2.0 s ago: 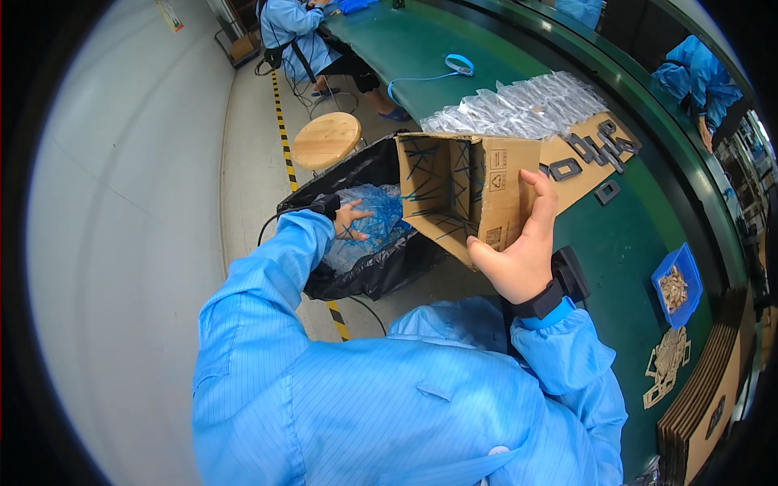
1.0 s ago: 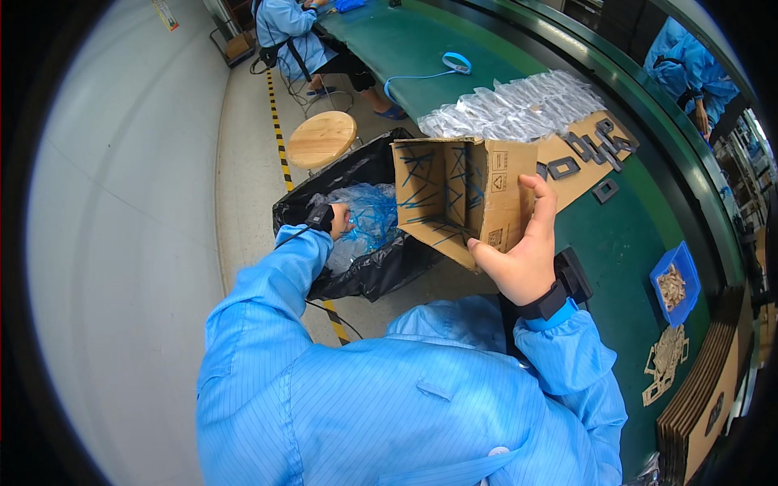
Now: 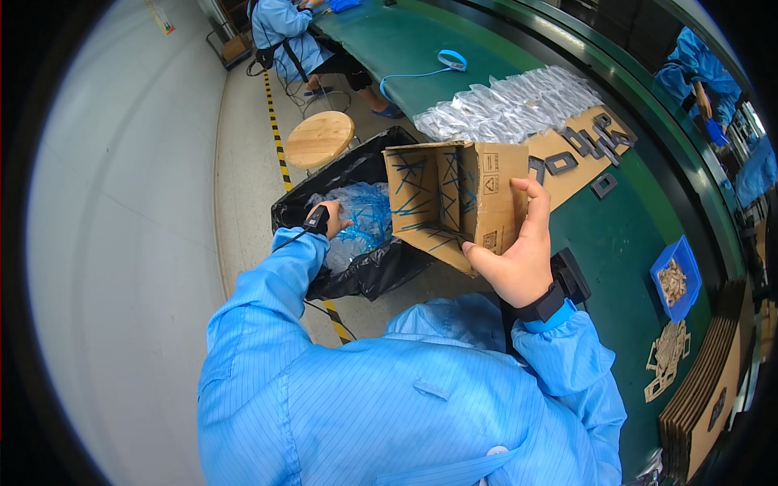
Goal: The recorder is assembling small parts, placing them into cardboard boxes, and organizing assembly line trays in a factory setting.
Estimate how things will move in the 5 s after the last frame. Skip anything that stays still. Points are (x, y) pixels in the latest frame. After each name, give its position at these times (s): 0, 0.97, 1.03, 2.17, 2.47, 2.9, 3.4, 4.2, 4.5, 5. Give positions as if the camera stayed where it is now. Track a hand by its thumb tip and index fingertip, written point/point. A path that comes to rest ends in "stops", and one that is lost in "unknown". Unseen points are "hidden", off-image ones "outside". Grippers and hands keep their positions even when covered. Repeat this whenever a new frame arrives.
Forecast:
small open cardboard box: (458, 200) (456, 199) (457, 198) (432, 191) (432, 197) (435, 198) (438, 205) (433, 170) (453, 166) (442, 166)
bunch of thin blue film strips: (430, 193) (430, 193) (430, 193) (428, 211) (440, 212) (417, 213) (434, 205) (359, 208) hidden hidden
left hand: (354, 222)/(340, 215) (350, 210)/(350, 198) (347, 207)/(348, 191) (433, 220)/(446, 183) (438, 226)/(451, 197) (408, 195)/(413, 177) (416, 218)/(426, 206) (350, 226)/(361, 204) (348, 230)/(351, 220) (339, 190)/(344, 172)
right hand: (476, 245)/(514, 187) (476, 245)/(515, 187) (475, 245)/(515, 187) (472, 234)/(501, 189) (476, 240)/(502, 192) (463, 241)/(495, 205) (458, 245)/(493, 204) (450, 225)/(482, 176) (471, 214)/(512, 165) (469, 221)/(507, 167)

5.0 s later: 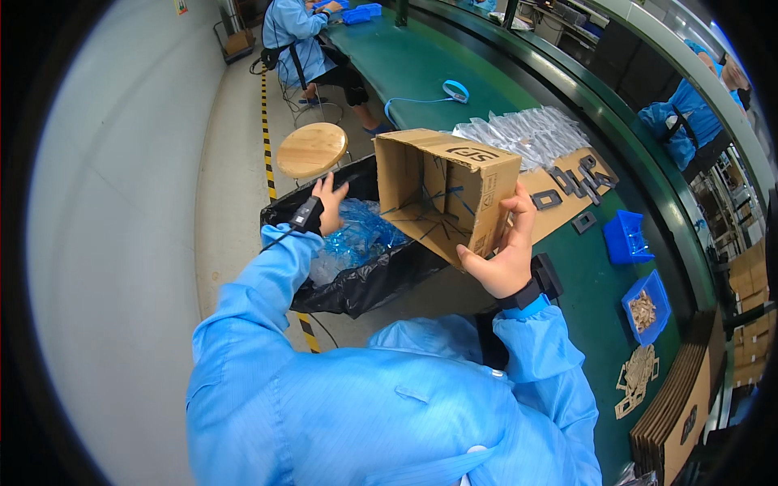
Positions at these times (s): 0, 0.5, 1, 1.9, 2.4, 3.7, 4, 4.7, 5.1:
small open cardboard box: (445, 194) (433, 206) (435, 205) (449, 192) (450, 194) (435, 204) (435, 214) stops
left hand: (332, 203)/(339, 186) (423, 234)/(413, 182) (451, 256)/(456, 231) (336, 240)/(340, 223) (339, 244)/(348, 230) (407, 201)/(410, 182) (442, 237)/(454, 226) (416, 231)/(418, 226) (408, 210)/(430, 192)
right hand: (464, 247)/(505, 202) (445, 259)/(478, 216) (457, 257)/(482, 220) (471, 231)/(502, 193) (476, 232)/(507, 194) (465, 238)/(499, 198) (481, 253)/(504, 211) (483, 256)/(504, 214) (477, 248)/(501, 217)

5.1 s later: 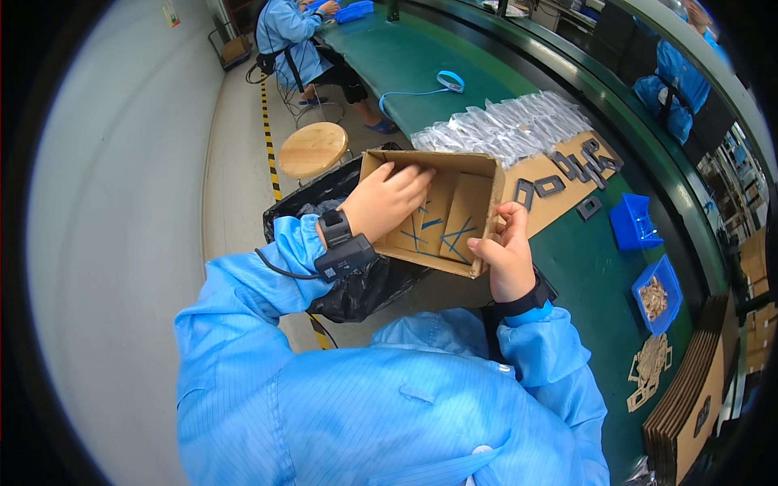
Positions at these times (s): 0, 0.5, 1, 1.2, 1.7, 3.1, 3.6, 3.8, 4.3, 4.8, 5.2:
small open cardboard box: (433, 211) (427, 240) (432, 239) (436, 236) (453, 215) (404, 178) (423, 204) (424, 194) (426, 162) (426, 173) (434, 181)
left hand: (406, 203)/(427, 183) (382, 235)/(410, 220) (369, 253)/(384, 230) (379, 244)/(401, 217) (360, 223)/(378, 184) (394, 267)/(397, 260) (374, 267)/(394, 243) unknown
right hand: (476, 238)/(500, 205) (475, 223)/(485, 215) (489, 227)/(499, 217) (484, 245)/(502, 219) (510, 239)/(535, 209) (404, 265)/(465, 196) (413, 246)/(453, 189) unknown

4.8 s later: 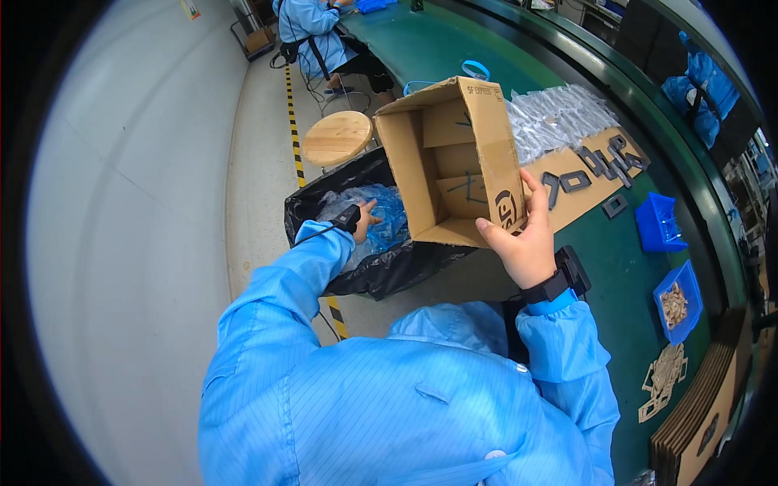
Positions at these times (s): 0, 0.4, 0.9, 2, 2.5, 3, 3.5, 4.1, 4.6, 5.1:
small open cardboard box: (452, 164) (460, 172) (433, 206) (431, 213) (431, 215) (432, 213) (423, 218) (439, 196) (461, 194) (462, 192)
small bunch of blue film strips: (467, 182) (467, 182) (456, 187) (454, 223) (467, 219) (469, 218) (461, 229) (452, 244) (467, 237) (461, 205)
left hand: (372, 228)/(373, 213) (361, 163)/(352, 145) (439, 222)/(444, 211) (449, 227)/(456, 219) (456, 214)/(465, 204) (464, 222)/(480, 210) (448, 223)/(454, 223) (439, 243)/(446, 223) (458, 244)/(482, 215) (470, 197)/(478, 191)
right hand: (480, 225)/(520, 174) (503, 232)/(527, 184) (478, 255)/(494, 217) (480, 260)/(493, 229) (478, 258)/(486, 234) (480, 256)/(487, 231) (473, 258)/(474, 240) (484, 247)/(491, 227) (488, 260)/(514, 226) (494, 253)/(516, 225)

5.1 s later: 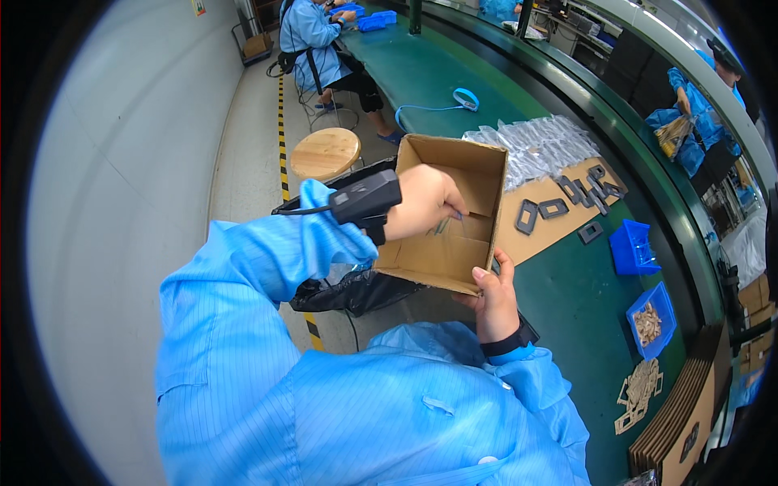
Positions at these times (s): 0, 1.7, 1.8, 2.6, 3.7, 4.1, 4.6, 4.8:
small open cardboard box: (442, 214) (479, 203) (479, 204) (468, 210) (464, 216) stops
left hand: (450, 219)/(458, 213) (337, 236)/(342, 220) (337, 234)/(341, 217) (339, 228)/(337, 221) (452, 247)/(454, 221) (462, 234)/(464, 225) (415, 255)/(413, 250) (413, 258)/(413, 251)
right hand: (471, 271)/(493, 246) (481, 266)/(521, 246) (481, 267)/(520, 246) (479, 269)/(514, 245) (469, 278)/(510, 248) stops

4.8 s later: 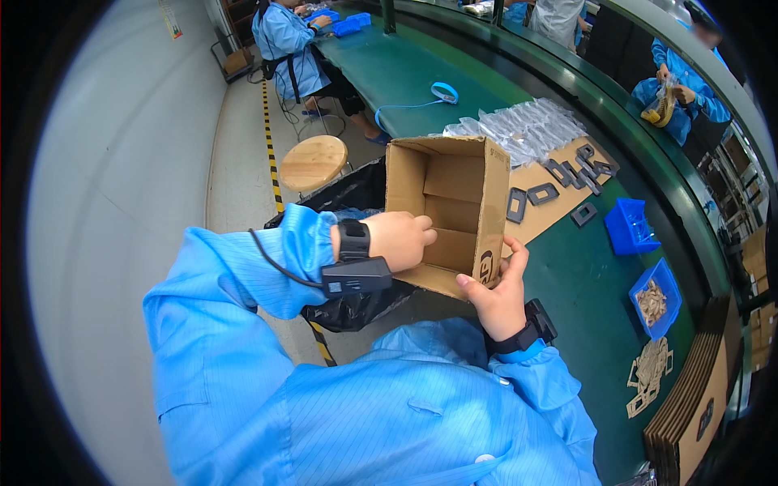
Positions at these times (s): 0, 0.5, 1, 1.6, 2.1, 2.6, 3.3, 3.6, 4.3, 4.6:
small open cardboard box: (447, 214) (435, 218) (449, 206) (459, 213) (529, 209) (537, 212) (470, 192) (451, 158) (476, 169) (509, 180)
left hand: (405, 258)/(404, 252) (374, 257)/(377, 254) (353, 219)/(354, 216) (345, 250)/(344, 244) (338, 234)/(333, 227) (362, 180)/(358, 161) (474, 256)/(493, 231) (418, 236)/(433, 220) (344, 240)/(336, 236) (353, 249)/(352, 241)
right hand: (459, 278)/(500, 239) (461, 270)/(494, 238) (473, 259)/(506, 236) (484, 271)/(516, 240) (524, 320)/(530, 265) (513, 319)/(544, 260) (490, 291)/(545, 223) (476, 236)/(519, 172) (485, 248)/(536, 195) (515, 262)/(562, 209)

